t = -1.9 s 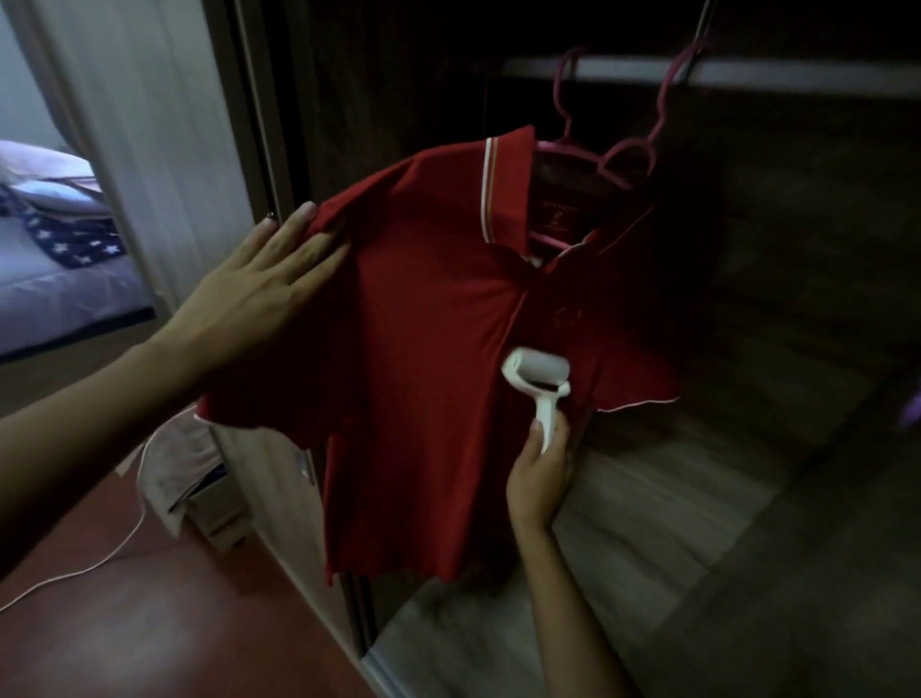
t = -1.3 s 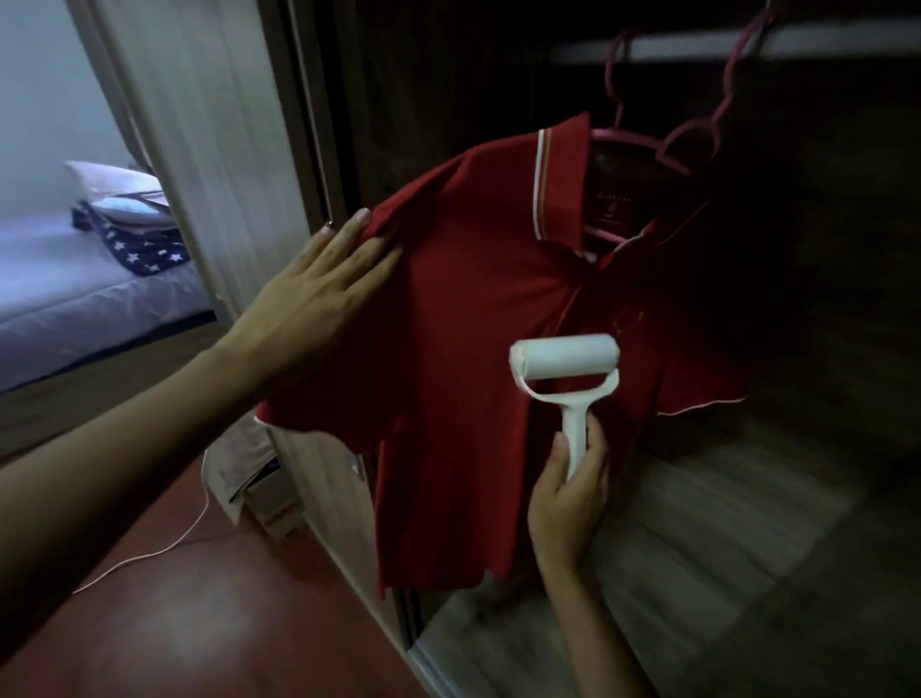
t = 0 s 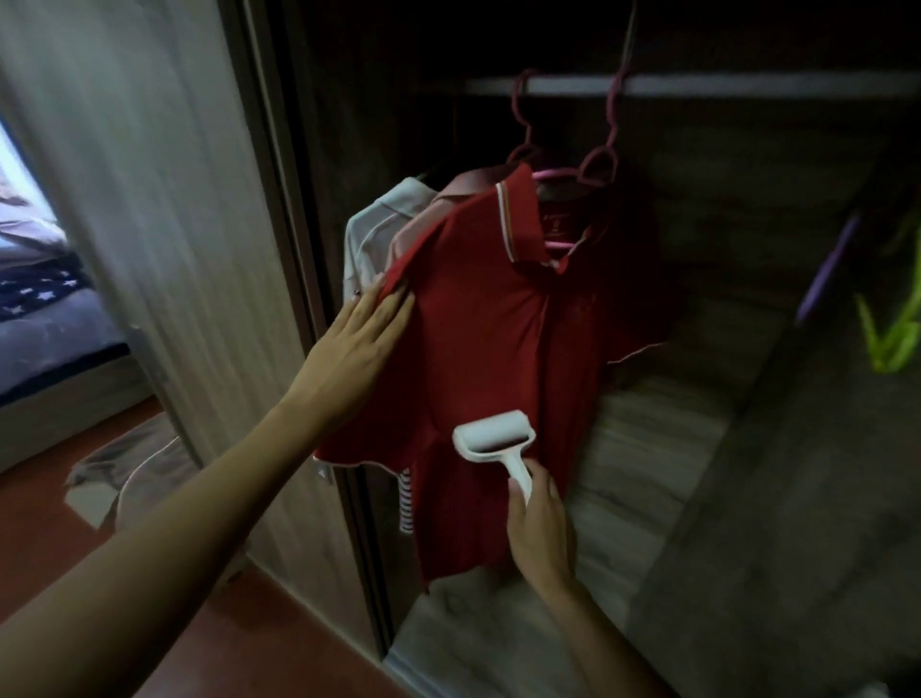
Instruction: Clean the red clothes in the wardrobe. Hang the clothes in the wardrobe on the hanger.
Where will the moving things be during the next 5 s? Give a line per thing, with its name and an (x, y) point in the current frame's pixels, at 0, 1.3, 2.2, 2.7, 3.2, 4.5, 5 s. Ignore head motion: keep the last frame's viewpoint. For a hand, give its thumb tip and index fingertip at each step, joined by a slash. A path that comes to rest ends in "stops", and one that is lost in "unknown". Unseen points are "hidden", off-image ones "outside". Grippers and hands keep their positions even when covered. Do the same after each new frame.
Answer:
red polo shirt with white trim: (489, 367) hidden hidden hidden (552, 227) stops

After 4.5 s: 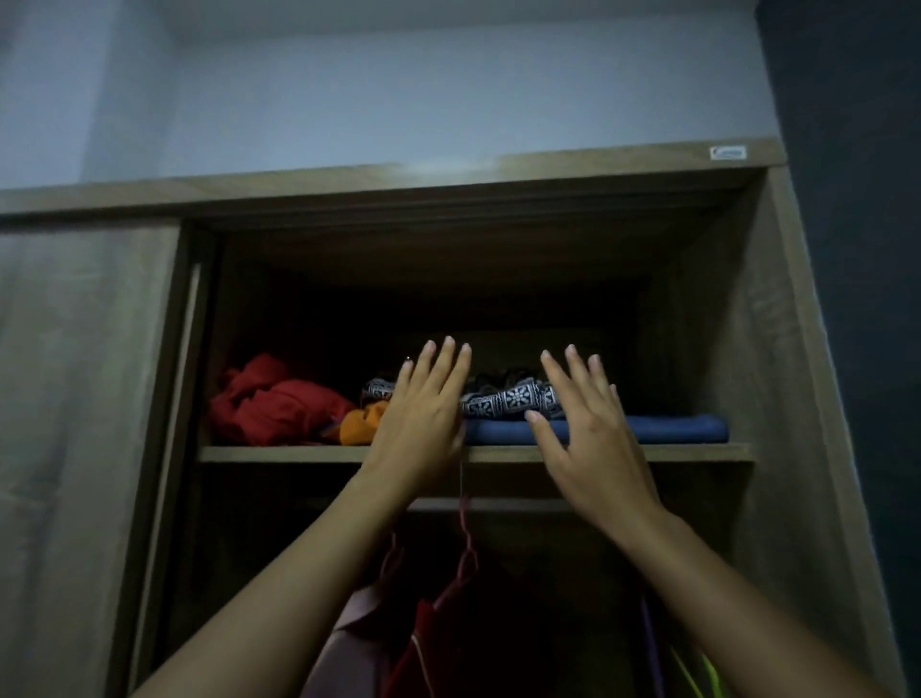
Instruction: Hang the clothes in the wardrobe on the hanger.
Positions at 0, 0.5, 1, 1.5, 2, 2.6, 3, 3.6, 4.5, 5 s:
black and white patterned garment: (497, 397) (491, 390) (564, 382) (566, 401) stops
orange shirt: (363, 423) (363, 423) (363, 423) (363, 423) (363, 423) (363, 423) (383, 419) (369, 318) outside outside
left hand: (464, 408)/(464, 337) (453, 394)/(459, 363) (520, 386)/(518, 388) (521, 371)/(516, 390) (534, 400)/(512, 410) (381, 369)/(374, 354) (336, 400)/(331, 378) (325, 388)/(326, 366) (346, 615)/(400, 668) outside
right hand: (530, 409)/(546, 346) (526, 413)/(506, 345) (605, 360)/(604, 358) (584, 372)/(587, 386) (601, 391)/(590, 387) (424, 370)/(436, 331) (369, 424)/(372, 385) (400, 327)/(422, 295) (648, 665)/(624, 678) outside/(584, 642)

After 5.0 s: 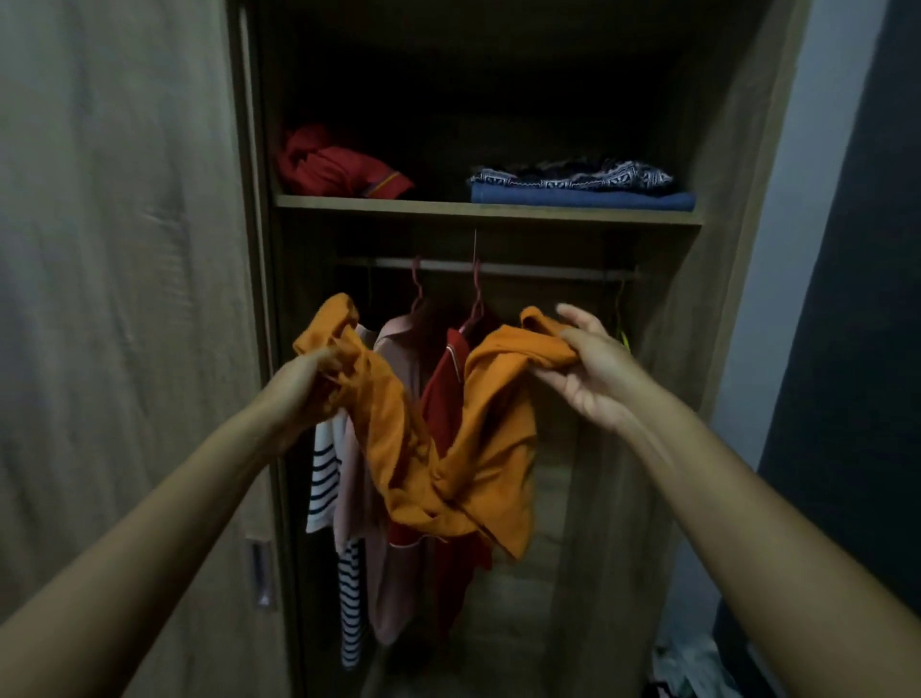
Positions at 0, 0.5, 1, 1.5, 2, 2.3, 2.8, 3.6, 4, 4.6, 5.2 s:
orange shirt: (446, 453) (391, 513) (378, 475) (428, 469) (446, 493) (451, 520) (400, 521) (457, 427) (465, 377) (455, 370) (419, 393)
purple hanger: (600, 348) (600, 348) (600, 348) (600, 348) (600, 348) (600, 348) (600, 348) (600, 348) (587, 348) (566, 349) (542, 381)
left hand: (346, 363)/(359, 363) (376, 365)/(398, 372) (381, 333)/(387, 341) (418, 333)/(426, 302) (430, 333)/(425, 334) (411, 339)/(409, 342) (374, 347)/(369, 365) (471, 278)/(471, 292) (493, 275)/(494, 283) (473, 274)/(472, 282) (446, 293)/(436, 308)
right hand: (552, 330)/(551, 307) (443, 371)/(441, 366) (484, 323)/(493, 350) (463, 324)/(452, 321) (445, 423)/(462, 347) (514, 478)/(500, 476) (556, 398)/(528, 390) (546, 370)/(558, 368) (588, 324)/(596, 314) (567, 300)/(558, 312) (523, 314)/(520, 325)

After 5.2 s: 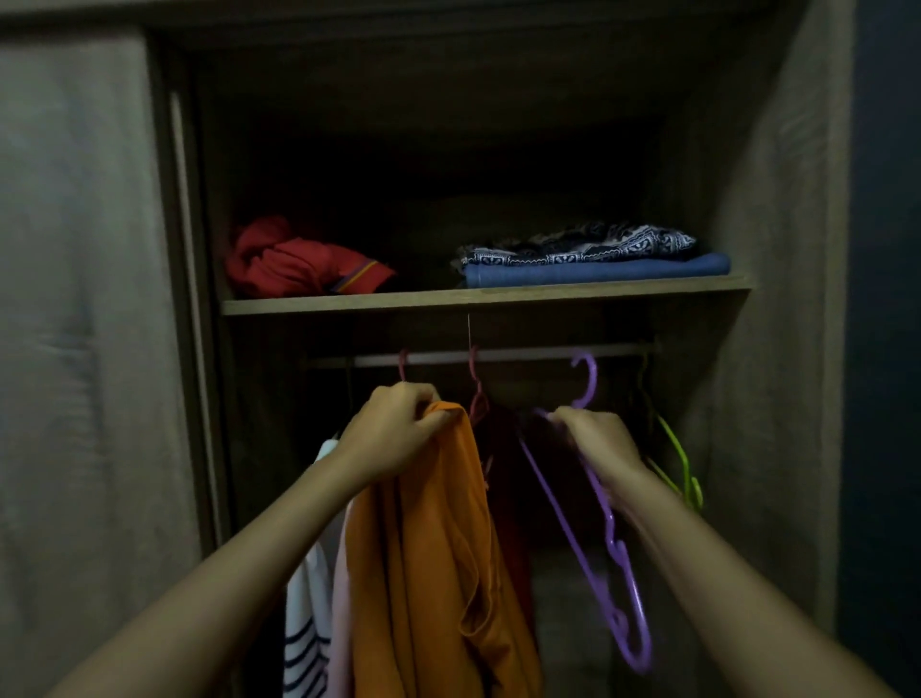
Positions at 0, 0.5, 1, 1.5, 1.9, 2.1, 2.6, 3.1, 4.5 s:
orange shirt: (435, 564) outside outside outside outside outside outside outside outside
purple hanger: (590, 504) (555, 636) outside (515, 616) (544, 446) (517, 431) (402, 603) (456, 654) (471, 527)
left hand: (453, 403)/(442, 426) (389, 470)/(375, 500) (354, 526)/(341, 556) (353, 515)/(328, 561) (376, 524)/(360, 572) (368, 539)/(374, 563) (286, 515)/(302, 563) (287, 554)/(324, 549) (389, 588)/(409, 606)
right hand: (550, 415)/(548, 430) (554, 482)/(538, 550) (534, 536)/(537, 518) (554, 476)/(552, 561) (608, 440)/(571, 482) (616, 443)/(569, 464) (549, 546)/(492, 628) (522, 535)/(523, 628) (453, 578)/(491, 561)

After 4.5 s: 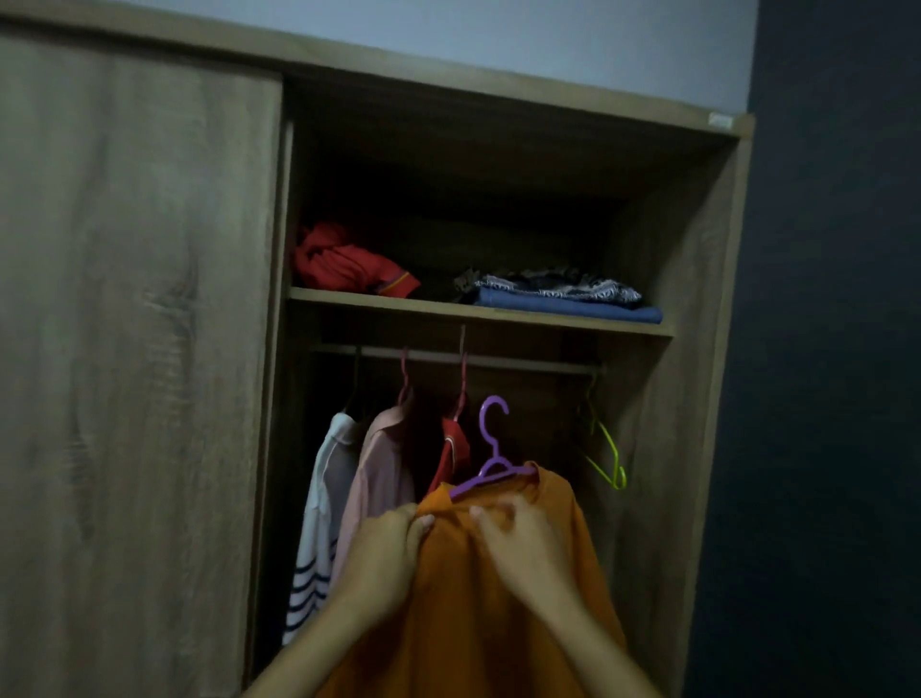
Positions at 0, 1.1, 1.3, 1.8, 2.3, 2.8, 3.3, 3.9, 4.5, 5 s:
orange shirt: (472, 604) (554, 523) (540, 529) (551, 523) (541, 515) (534, 562) stops
purple hanger: (494, 468) (530, 377) (530, 377) (525, 376) (527, 371) hidden hidden hidden hidden hidden
red shirt with yellow and blue trim: (348, 265) (348, 265) (348, 265) (348, 265) (348, 265) (348, 265) (368, 267) (396, 254) (381, 503) (386, 581)
left hand: (431, 507)/(440, 523) (469, 434)/(455, 402) (473, 438)/(461, 404) (467, 460)/(457, 406) (472, 449)/(460, 403) (480, 438)/(472, 395) (369, 263)/(371, 217) (404, 276)/(400, 259) (402, 442)/(377, 364) (329, 434)/(346, 429)
right hand: (472, 505)/(491, 502) (523, 410)/(511, 413) (521, 419)/(510, 423) (518, 434)/(516, 439) (523, 422)/(521, 420) (509, 435)/(532, 406) (385, 284)/(393, 248) (411, 289)/(408, 273) (402, 419)/(389, 407) (462, 443)/(455, 430)

